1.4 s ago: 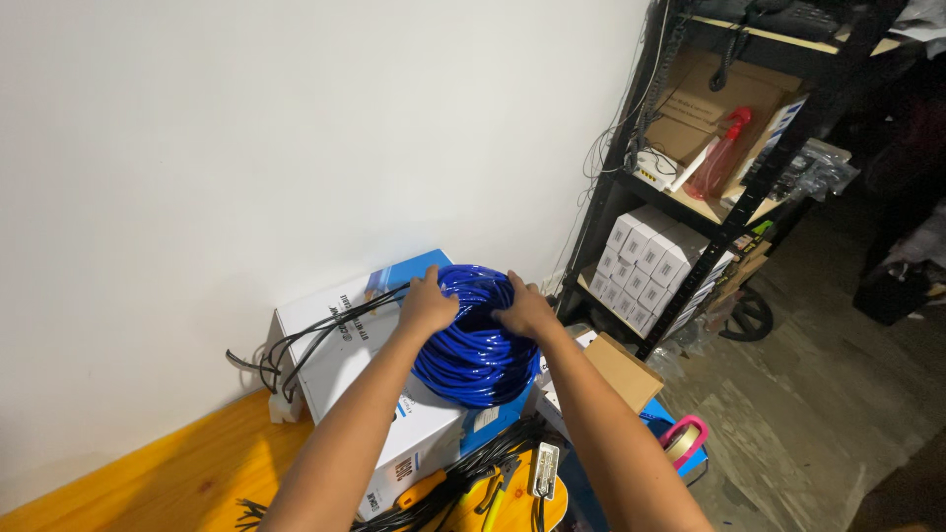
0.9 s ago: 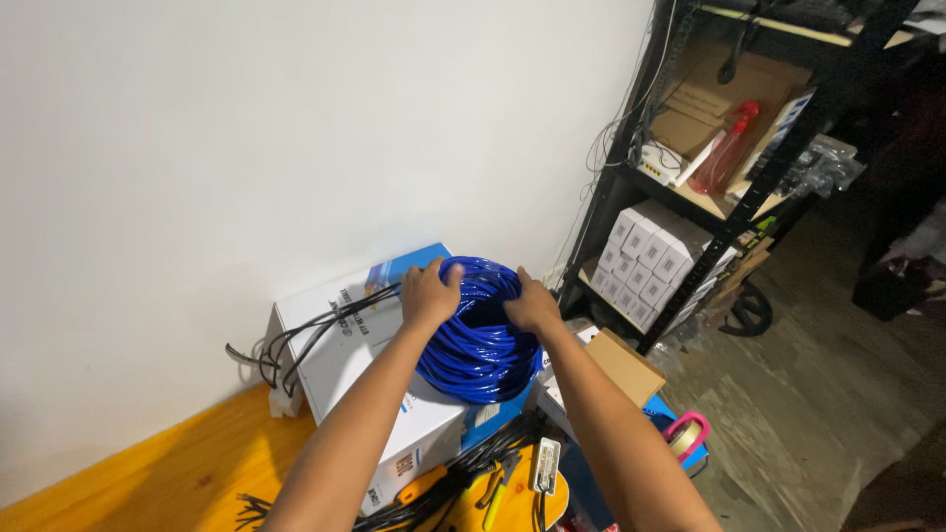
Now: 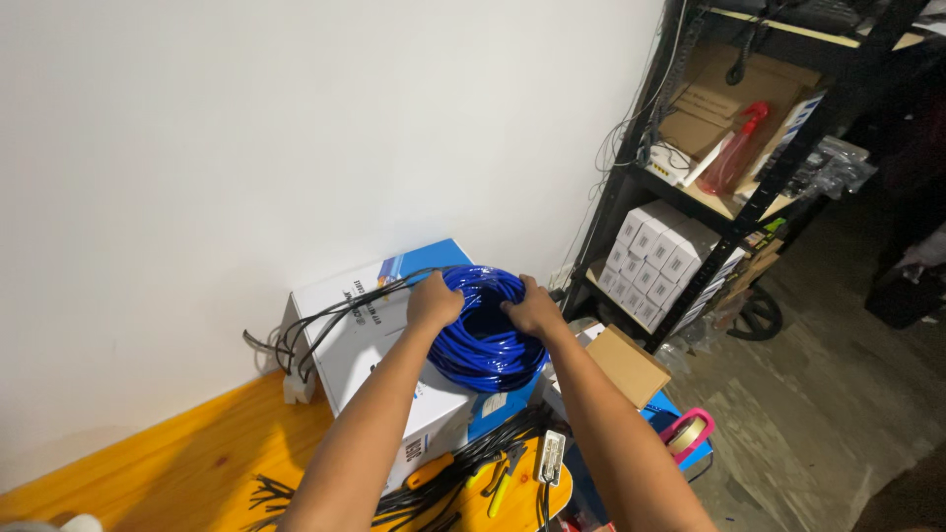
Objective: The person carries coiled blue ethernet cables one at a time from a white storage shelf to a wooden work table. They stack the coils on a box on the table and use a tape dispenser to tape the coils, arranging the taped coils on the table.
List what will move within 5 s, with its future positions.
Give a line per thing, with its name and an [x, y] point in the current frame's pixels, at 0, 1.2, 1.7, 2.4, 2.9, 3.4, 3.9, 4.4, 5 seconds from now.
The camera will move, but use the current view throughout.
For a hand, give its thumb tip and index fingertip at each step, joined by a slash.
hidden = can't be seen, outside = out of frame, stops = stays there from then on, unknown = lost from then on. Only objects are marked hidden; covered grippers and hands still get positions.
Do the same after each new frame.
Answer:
coiled blue ethernet cable: [486, 319] [356, 313] [377, 371] [390, 380] [386, 395] [386, 395] hidden hidden hidden
coiled blue ethernet cable: hidden [495, 315] [495, 315] [493, 318] [484, 299] [349, 326] [381, 372] [381, 371] [397, 384]
left hand: [461, 291]/[441, 276] [313, 292]/[306, 300] [340, 347]/[341, 359] [364, 362]/[318, 357] [362, 313]/[368, 314] [339, 314]/[335, 301] [354, 356]/[356, 347] [358, 342]/[360, 342] [371, 347]/[367, 338]
right hand: [502, 304]/[526, 272] [384, 305]/[388, 286] [433, 301]/[457, 278] [455, 356]/[478, 319] [451, 334]/[465, 307] [363, 362]/[393, 305] [423, 343]/[427, 345] [426, 331]/[444, 326] [467, 375]/[489, 333]

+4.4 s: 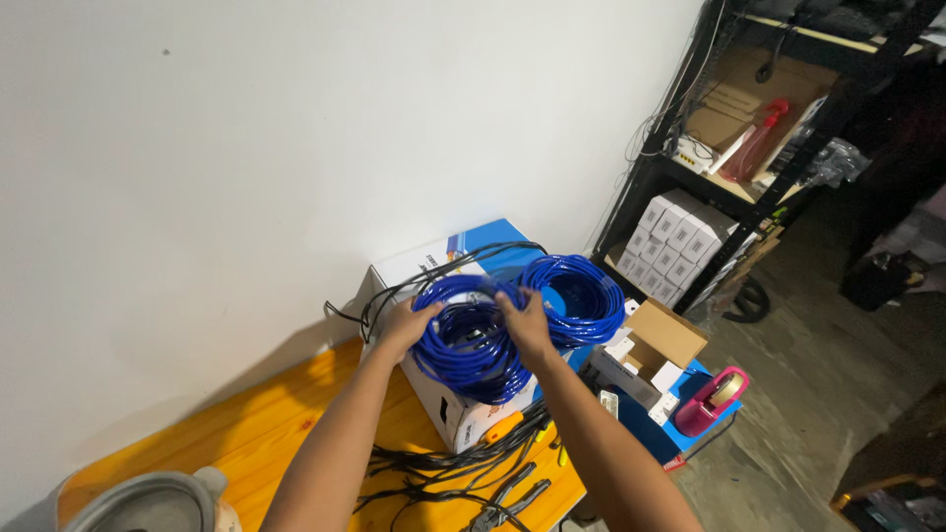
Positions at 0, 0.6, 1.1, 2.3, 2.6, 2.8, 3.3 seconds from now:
coiled blue ethernet cable: [469, 328] [478, 342] [486, 344] [485, 356] hidden hidden hidden
coiled blue ethernet cable: [571, 297] [571, 297] [574, 296] [513, 275] [486, 323] [480, 327] [486, 333]
left hand: [442, 304]/[437, 306] [447, 311]/[438, 305] [478, 316]/[454, 292] [472, 243]/[478, 260] [455, 310]/[435, 307] [457, 300]/[419, 293] [494, 316]/[469, 278]
right hand: [501, 295]/[514, 291] [535, 335]/[549, 299] [544, 339]/[550, 294] [520, 321]/[498, 293] [479, 371]/[471, 321] [500, 311]/[504, 285] [511, 326]/[511, 292]

